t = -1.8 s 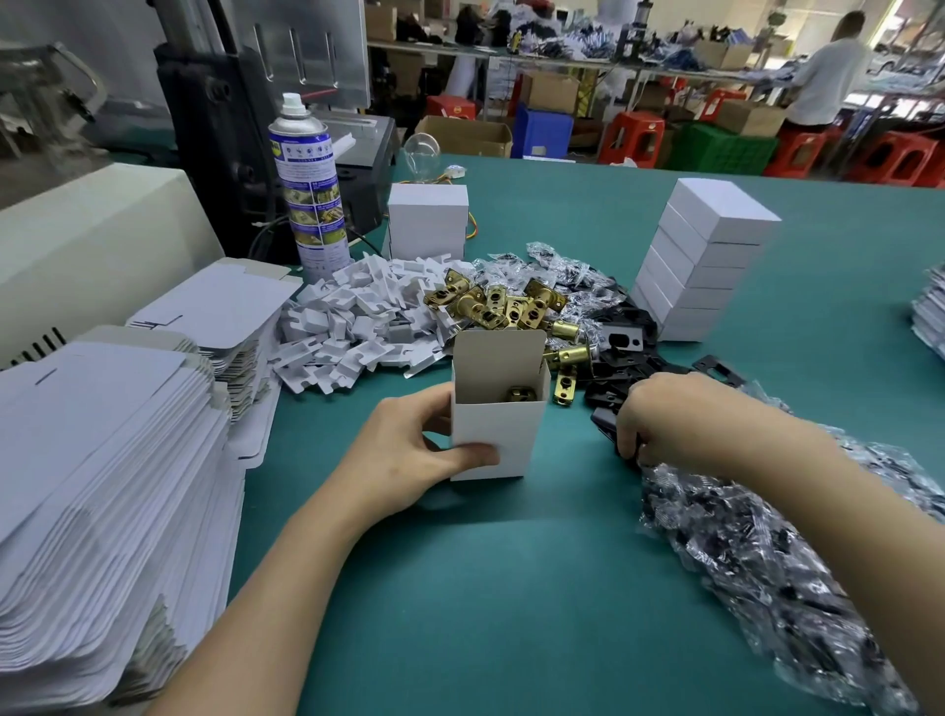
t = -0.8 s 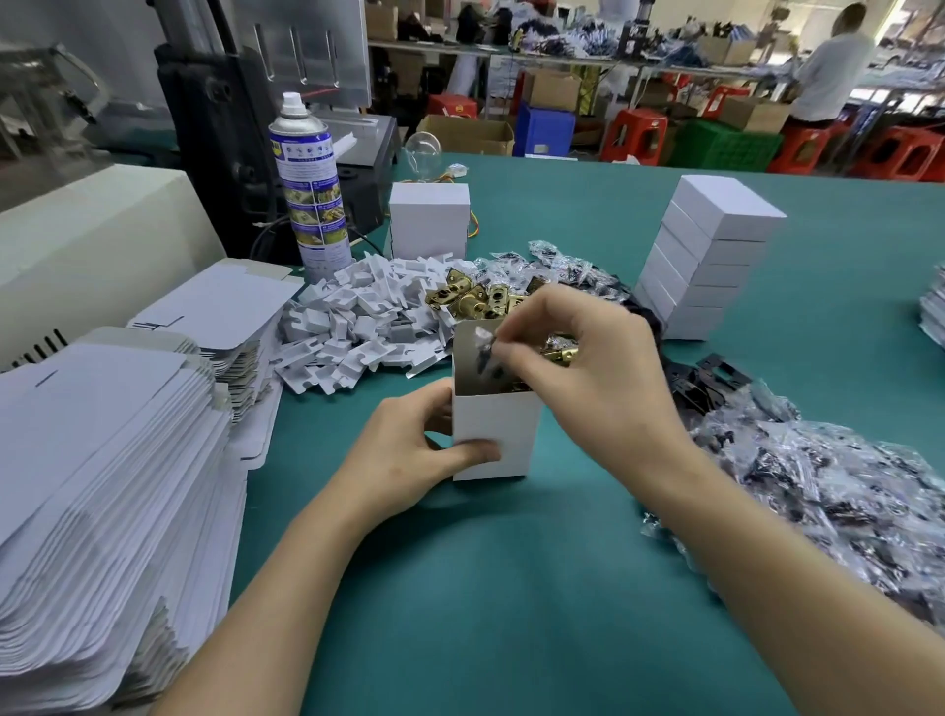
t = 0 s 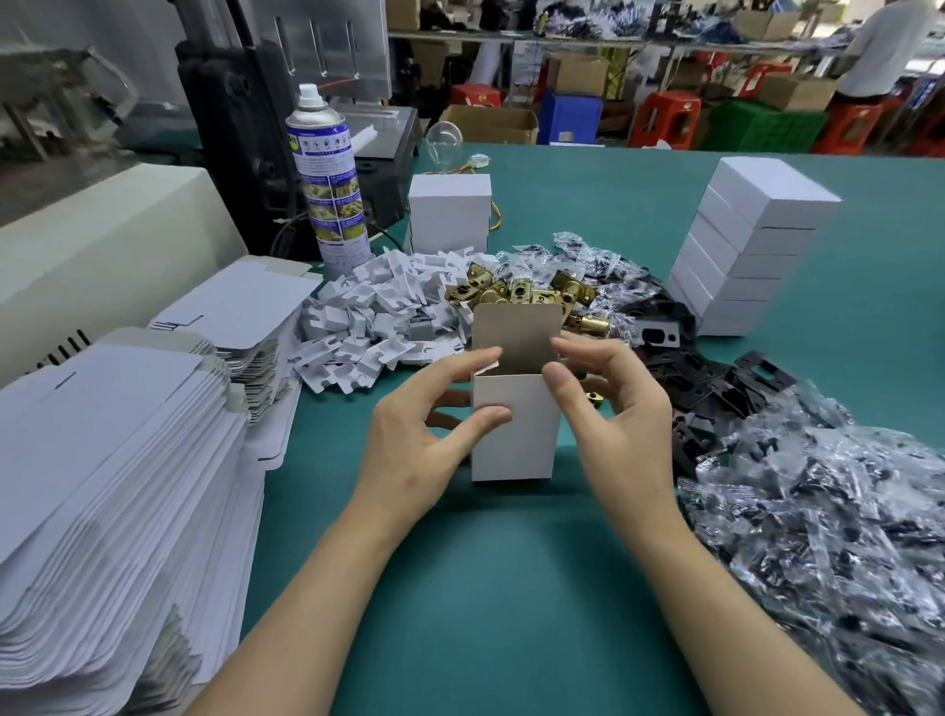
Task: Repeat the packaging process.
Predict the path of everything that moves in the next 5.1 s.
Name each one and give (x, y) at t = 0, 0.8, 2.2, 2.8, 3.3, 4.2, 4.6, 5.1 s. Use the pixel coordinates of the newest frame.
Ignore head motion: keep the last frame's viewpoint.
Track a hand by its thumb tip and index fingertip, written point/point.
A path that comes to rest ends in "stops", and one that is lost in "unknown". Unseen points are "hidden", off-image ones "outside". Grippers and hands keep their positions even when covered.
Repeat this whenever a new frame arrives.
left hand: (509, 407)/(500, 342) (482, 375)/(464, 315) (500, 385)/(515, 364) (490, 373)/(516, 360) (492, 378)/(513, 364) (490, 379)/(509, 362) (495, 390)/(505, 373) (499, 399)/(511, 376)
right hand: (549, 369)/(554, 351) (572, 367)/(542, 385) (546, 384)/(526, 365) (549, 379)/(528, 365) (549, 377)/(524, 363) (541, 392)/(525, 370) (543, 394)/(527, 377) (542, 394)/(526, 380)

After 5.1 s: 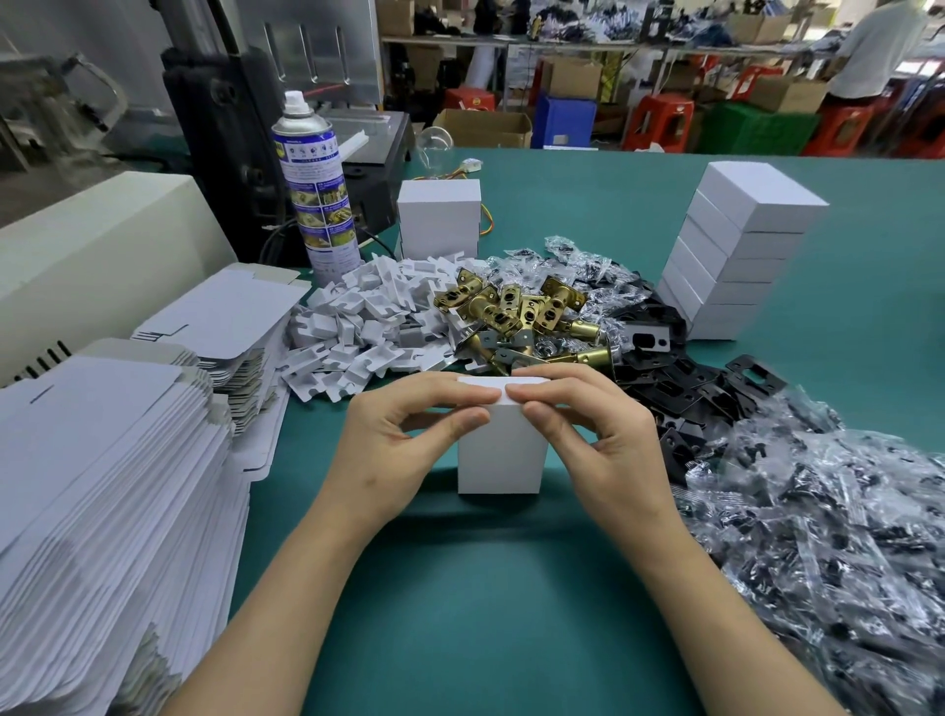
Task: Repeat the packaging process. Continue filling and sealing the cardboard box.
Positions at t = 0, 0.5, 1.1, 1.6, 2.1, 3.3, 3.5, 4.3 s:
white cardboard box: (502, 438) (484, 400) (467, 238) (433, 168) (427, 176) (439, 176) stops
white folding cardboard box: (223, 310) (223, 310) (223, 310) (223, 310) (223, 310) (205, 306) (220, 283) (481, 454)
left hand: (484, 408)/(497, 384) (439, 373)/(441, 345) (378, 344)/(386, 320) (424, 372)/(432, 364) (447, 387)/(454, 380) (436, 419)/(455, 411) (429, 405)/(452, 391) (462, 371)/(511, 387)
right hand: (528, 402)/(512, 388) (473, 449)/(524, 361) (474, 292)/(494, 215) (452, 184)/(448, 154) (451, 190)/(434, 166) (306, 309)/(261, 299) (298, 267)/(272, 260) (535, 367)/(531, 354)

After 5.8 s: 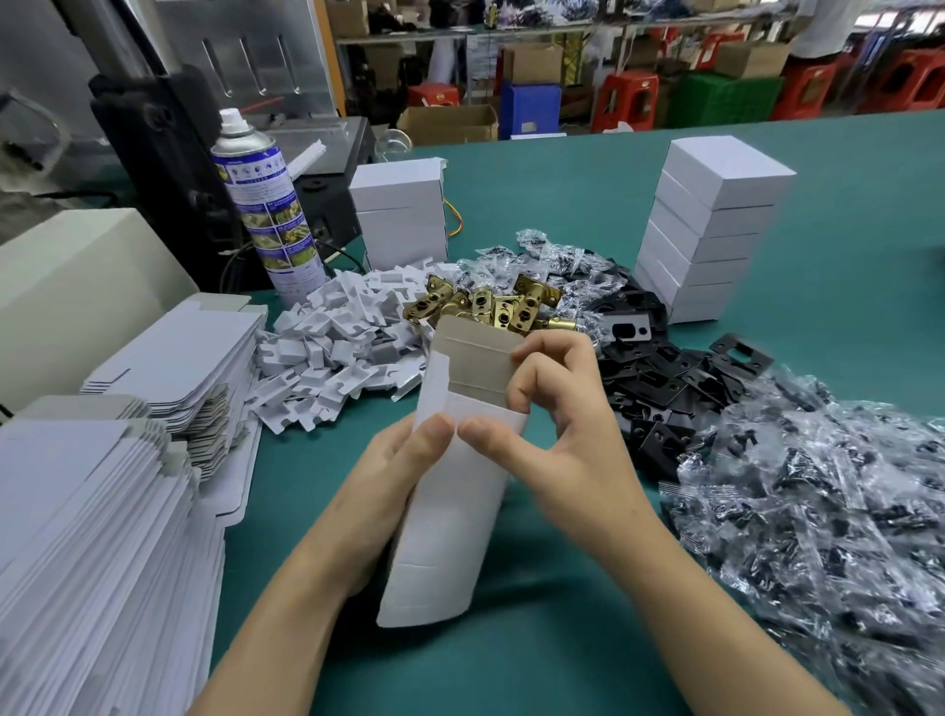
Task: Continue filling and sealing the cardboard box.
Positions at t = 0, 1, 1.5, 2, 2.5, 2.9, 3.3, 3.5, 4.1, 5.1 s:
white folding cardboard box: (450, 480) (471, 438) (468, 440) (479, 484) (459, 515) (456, 519) (463, 513) (468, 513) (469, 529) (476, 534)
left hand: (457, 411)/(495, 415) (467, 419)/(420, 346) (445, 409)/(421, 337) (444, 411)/(435, 393) (459, 421)/(459, 414) (458, 422)/(457, 417) (461, 423)/(457, 392) (473, 430)/(464, 384) (483, 442)/(473, 389) (511, 473)/(485, 412)
right hand: (463, 421)/(520, 421) (506, 383)/(496, 367) (506, 378)/(494, 342) (503, 390)/(492, 399) (495, 421)/(479, 379) (505, 398)/(454, 386) (485, 412)/(466, 398) (495, 404)/(470, 388) (490, 412)/(487, 423) (492, 415)/(521, 434)

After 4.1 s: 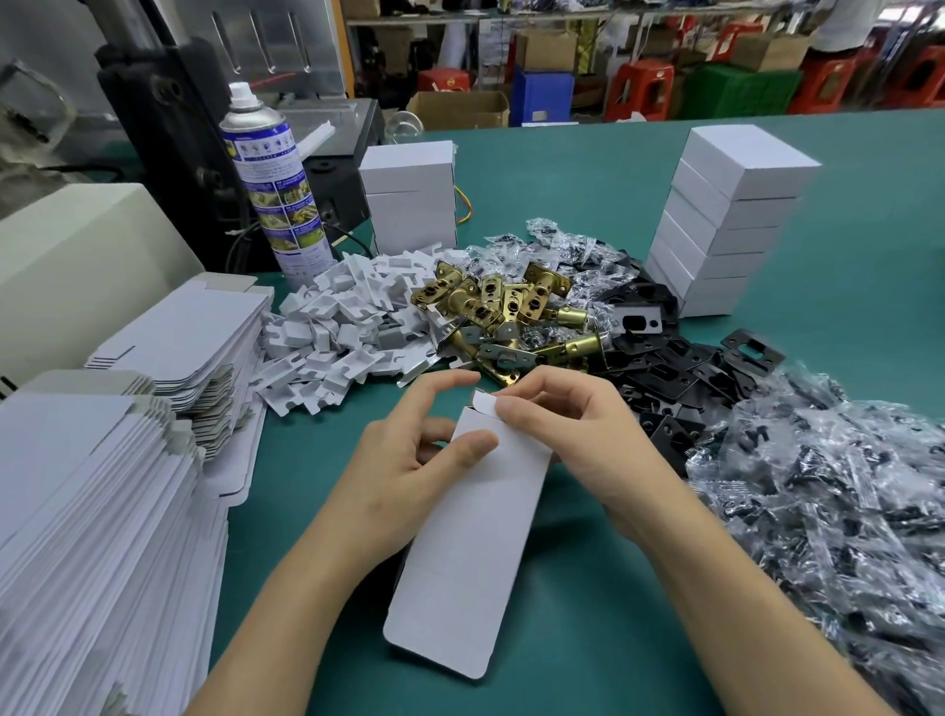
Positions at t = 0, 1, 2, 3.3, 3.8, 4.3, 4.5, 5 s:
white folding cardboard box: (475, 517) (481, 522) (490, 463) (469, 432) (455, 424) (455, 482) (453, 491) (459, 468)
left hand: (491, 430)/(482, 376) (520, 462)/(493, 400) (517, 502)/(508, 399) (495, 465)/(460, 380) (490, 453)/(454, 387) (476, 401)/(461, 367) (436, 389)/(456, 373) (425, 395)/(437, 399)
right hand: (500, 400)/(496, 411) (501, 403)/(530, 423) (510, 393)/(535, 416) (510, 408)/(484, 392) (507, 409)/(469, 377) (503, 403)/(486, 378) (504, 401)/(483, 390) (517, 403)/(478, 376)

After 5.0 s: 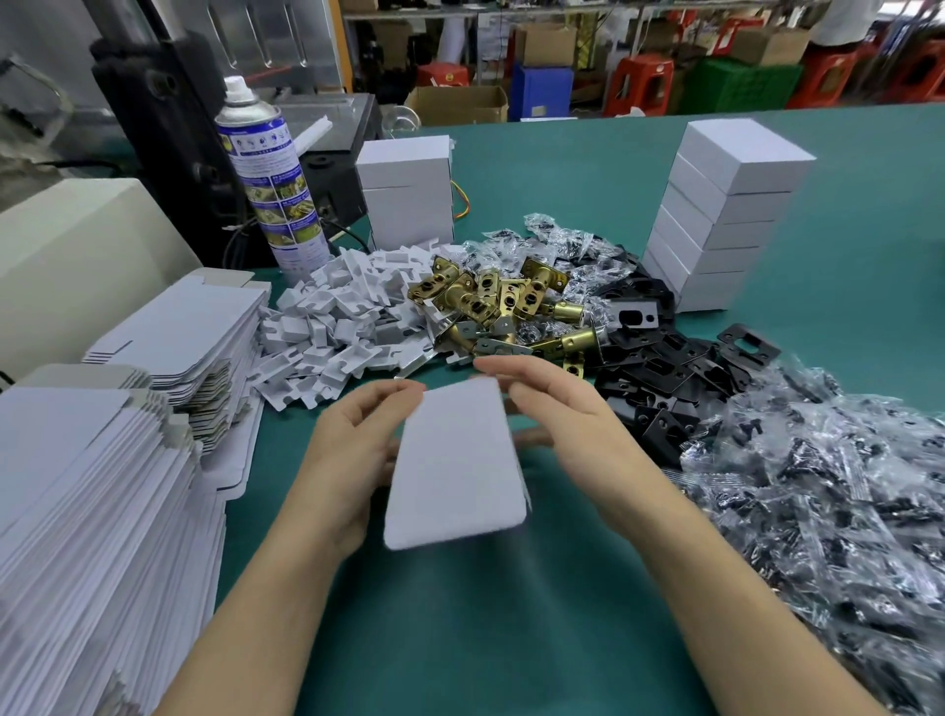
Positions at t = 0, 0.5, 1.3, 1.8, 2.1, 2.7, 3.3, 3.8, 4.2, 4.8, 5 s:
white folding cardboard box: (455, 461) (497, 400) (491, 429) (486, 420) (487, 421) (486, 419) (490, 435) (458, 472) (462, 472) (495, 427) (496, 428)
brass door latch: (570, 343) (570, 343) (581, 293) (587, 267) (523, 276) (502, 349) hidden hidden hidden hidden hidden
white plastic insert: hidden hidden hidden hidden hidden hidden hidden hidden hidden (399, 220) (468, 322)
left hand: (421, 389)/(433, 392) (469, 466)/(477, 397) (492, 469)/(488, 410) (478, 439)/(475, 394) (483, 439)/(475, 395) (482, 440)/(474, 396) (483, 461)/(483, 405) (473, 468)/(466, 476) (469, 465)/(454, 479) (485, 465)/(487, 411) (485, 464)/(486, 408)
right hand: (512, 396)/(473, 370) (491, 429)/(485, 387) (558, 351)/(548, 330) (565, 270)/(583, 246) (531, 278)/(543, 240) (496, 367)/(495, 332) (383, 290)/(401, 318) (338, 354)/(336, 369) (337, 329)/(318, 339) (444, 243)/(433, 212) (508, 316)/(499, 315)

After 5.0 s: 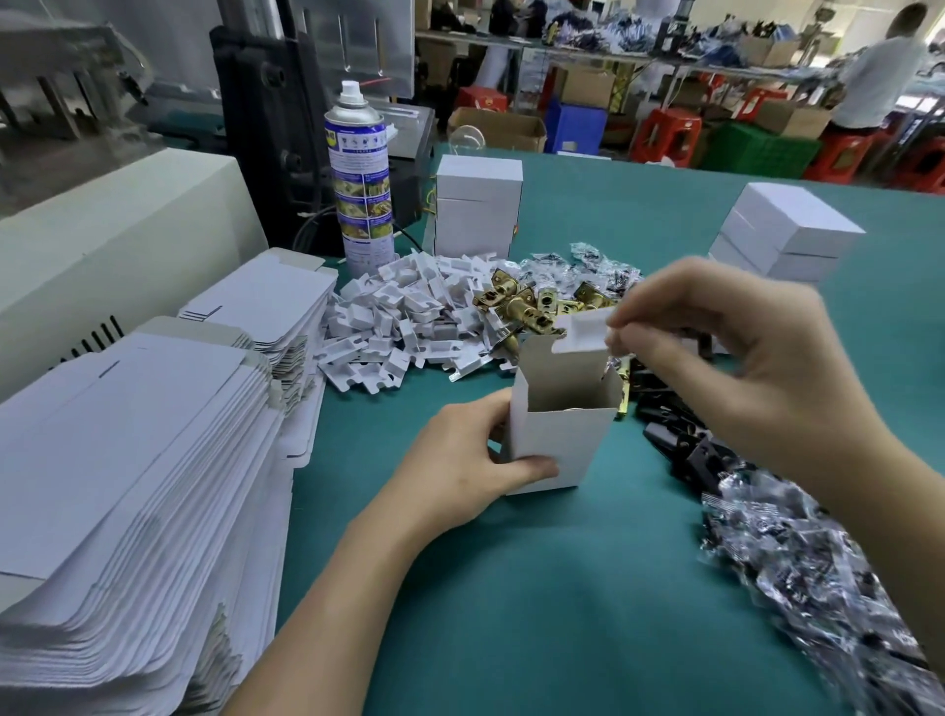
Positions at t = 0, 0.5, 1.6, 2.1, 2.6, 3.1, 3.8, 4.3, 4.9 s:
white plastic insert: (585, 331) (584, 352) hidden hidden hidden hidden hidden hidden hidden
black metal strike plate: (681, 349) (681, 349) (681, 349) (681, 348) (682, 325) (583, 353) hidden hidden hidden
right hand: (624, 331)/(616, 329) (628, 354)/(610, 378) (676, 225)/(642, 240) (691, 347)/(686, 328) (685, 330)/(691, 325) (594, 349)/(573, 327) (548, 360)/(530, 337) (729, 494)/(732, 490) (710, 343)/(716, 340)

